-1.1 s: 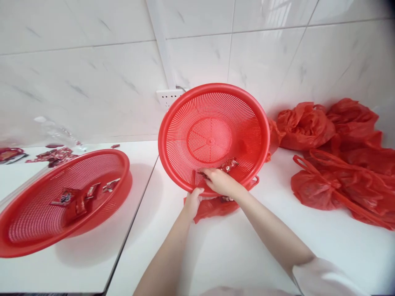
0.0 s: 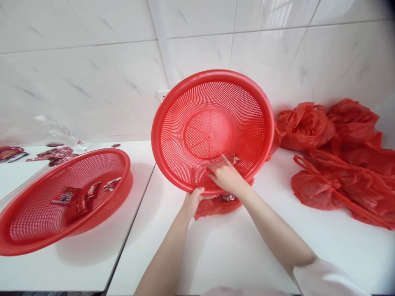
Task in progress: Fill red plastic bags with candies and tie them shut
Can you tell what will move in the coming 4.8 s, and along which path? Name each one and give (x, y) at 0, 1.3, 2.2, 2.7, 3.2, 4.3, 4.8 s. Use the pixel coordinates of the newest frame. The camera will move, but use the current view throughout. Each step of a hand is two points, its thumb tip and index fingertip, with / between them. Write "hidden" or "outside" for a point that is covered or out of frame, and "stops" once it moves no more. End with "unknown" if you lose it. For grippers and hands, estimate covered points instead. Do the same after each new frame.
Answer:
round red plastic colander: (212, 134) (195, 134) (181, 134) (204, 133) (193, 133) (196, 136) (190, 133)
small orange-red candy packet: (226, 163) (220, 156) (223, 186) hidden hidden hidden hidden
small red patterned candy packet: (235, 160) hidden (212, 151) (222, 156) (216, 154) (213, 181) (214, 168)
left hand: (205, 187)/(206, 179) (196, 183)/(199, 177) (191, 181)/(196, 176) (200, 185)/(204, 180) (196, 183)/(202, 179) stops
right hand: (210, 174)/(208, 171) (225, 148)/(216, 151) (226, 179)/(226, 183) (209, 180)/(208, 169) (220, 171)/(210, 167) (213, 189)/(209, 181) (210, 175)/(229, 176)

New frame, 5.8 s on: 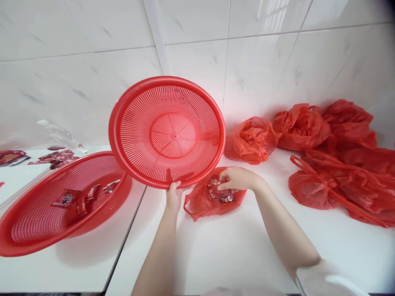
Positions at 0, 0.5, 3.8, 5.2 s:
round red plastic colander: (168, 133) (177, 130) outside hidden
red plastic bag: (215, 196) (215, 196) (219, 195) (217, 218)
left hand: (181, 180)/(182, 174) (183, 181)/(187, 180) unknown
right hand: (219, 188)/(227, 188) (227, 163)/(220, 151) (175, 200)/(169, 200) (231, 175)/(215, 166)

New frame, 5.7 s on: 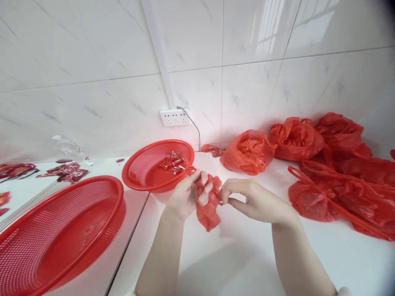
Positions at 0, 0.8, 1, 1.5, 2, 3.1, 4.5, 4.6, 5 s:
red plastic bag: (208, 204) (226, 224) (227, 208) (212, 204) (224, 202) (364, 167) (356, 168) stops
red plastic bag: hidden hidden hidden hidden hidden hidden (257, 171) (263, 162) (262, 149)
red bag stuffed with empty bags: (248, 152) (248, 152) (248, 152) (248, 152) (248, 152) (248, 152) (255, 176) (257, 169) (260, 172)
left hand: (201, 171)/(206, 186) (210, 189)/(208, 211) (200, 181)/(204, 196) (168, 172)/(179, 167) (203, 183)/(198, 193) (210, 183)/(206, 190) (208, 184)/(206, 192) (208, 184)/(206, 191) (217, 182)/(210, 164)
right hand: (232, 201)/(226, 207) (223, 178)/(223, 183) (240, 166)/(242, 183) (288, 143)/(276, 166) (242, 170)/(243, 172) (348, 166)/(346, 165) (267, 165)/(259, 152) (270, 156)/(267, 147) (293, 144)/(287, 140)

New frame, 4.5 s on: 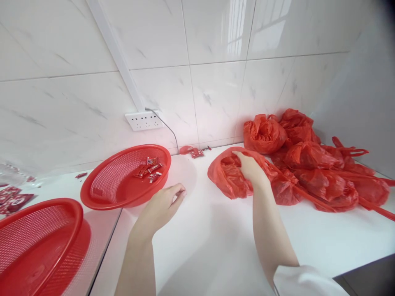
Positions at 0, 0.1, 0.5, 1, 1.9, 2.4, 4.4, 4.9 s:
red plastic bag: (233, 170) (237, 161) (232, 150) (171, 182) (194, 194) (199, 201) (191, 205) (192, 204)
red bag stuffed with empty bags: (233, 175) (233, 169) (232, 174) (237, 158) (233, 149) stops
left hand: (184, 193)/(182, 201) (184, 193)/(182, 201) (191, 190)/(184, 171) (165, 174)/(166, 169) (146, 199)/(156, 188) (170, 216)/(178, 193) (174, 197)/(171, 199) unknown
right hand: (242, 163)/(234, 151) (243, 155)/(239, 146) (257, 144)/(253, 140) (224, 172)/(226, 173) (218, 173)/(218, 170) (219, 176)/(215, 180) (212, 203)/(209, 200) (212, 200)/(198, 186)

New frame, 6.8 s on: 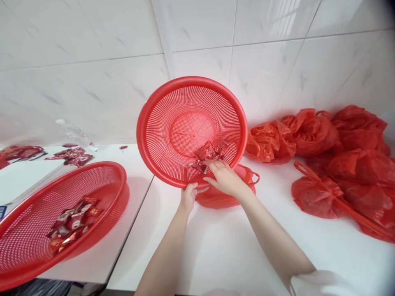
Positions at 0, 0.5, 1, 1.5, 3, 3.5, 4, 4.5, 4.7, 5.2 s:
round red plastic colander: (192, 133) (207, 140) (189, 136) (185, 136) (185, 137) (183, 136) (179, 137) (209, 137) (218, 141) (214, 140)
red and white candy packet: (201, 165) (209, 160) (216, 158) (215, 162) (218, 160) (220, 161) (217, 185) stops
large red and yellow snack packet: (206, 152) (203, 153) (201, 154) (199, 153) (198, 153) (197, 154) (195, 154) (213, 158) (218, 160) (222, 150)
left hand: (198, 182)/(198, 174) (203, 185)/(202, 174) (194, 182)/(193, 173) (192, 180)/(192, 172) (191, 180)/(191, 172) (191, 180)/(189, 171) (190, 179)/(186, 170) (204, 186)/(203, 173) (210, 189)/(209, 176) (206, 187)/(206, 176)
right hand: (206, 177)/(203, 163) (208, 164)/(204, 161) (214, 160)/(214, 161) (212, 163)/(214, 167) (217, 166)/(218, 152) (219, 158)/(220, 167) (224, 175)/(229, 178) (211, 169)/(215, 154) (215, 171)/(221, 152) (224, 157)/(226, 148)

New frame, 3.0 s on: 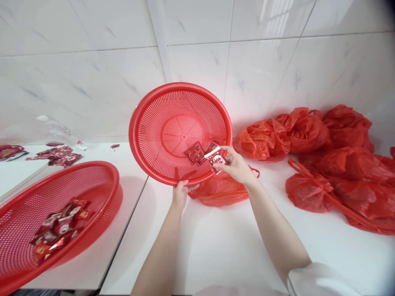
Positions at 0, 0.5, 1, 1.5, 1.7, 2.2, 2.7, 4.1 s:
round red plastic colander: (181, 135) (179, 135) (175, 135) (206, 135) (215, 139) (211, 138) (205, 138) (207, 140)
red and white candy packet: (216, 159) (217, 159) (215, 184) stops
large red and yellow snack packet: (195, 152) (194, 153) (191, 152) (210, 156) (215, 159) (219, 149) (223, 152) (227, 158)
left hand: (188, 180)/(187, 171) (187, 179)/(185, 170) (187, 179)/(182, 169) (201, 185)/(200, 172) (207, 188)/(206, 175) (203, 186)/(203, 175) (201, 184)/(198, 171) (201, 184)/(199, 174)
right hand: (214, 165)/(215, 151) (217, 157)/(217, 166) (221, 174)/(226, 177) (208, 168)/(212, 153) (212, 169)/(218, 150) (221, 156)/(223, 147) (221, 151)/(212, 148) (222, 151)/(218, 149)

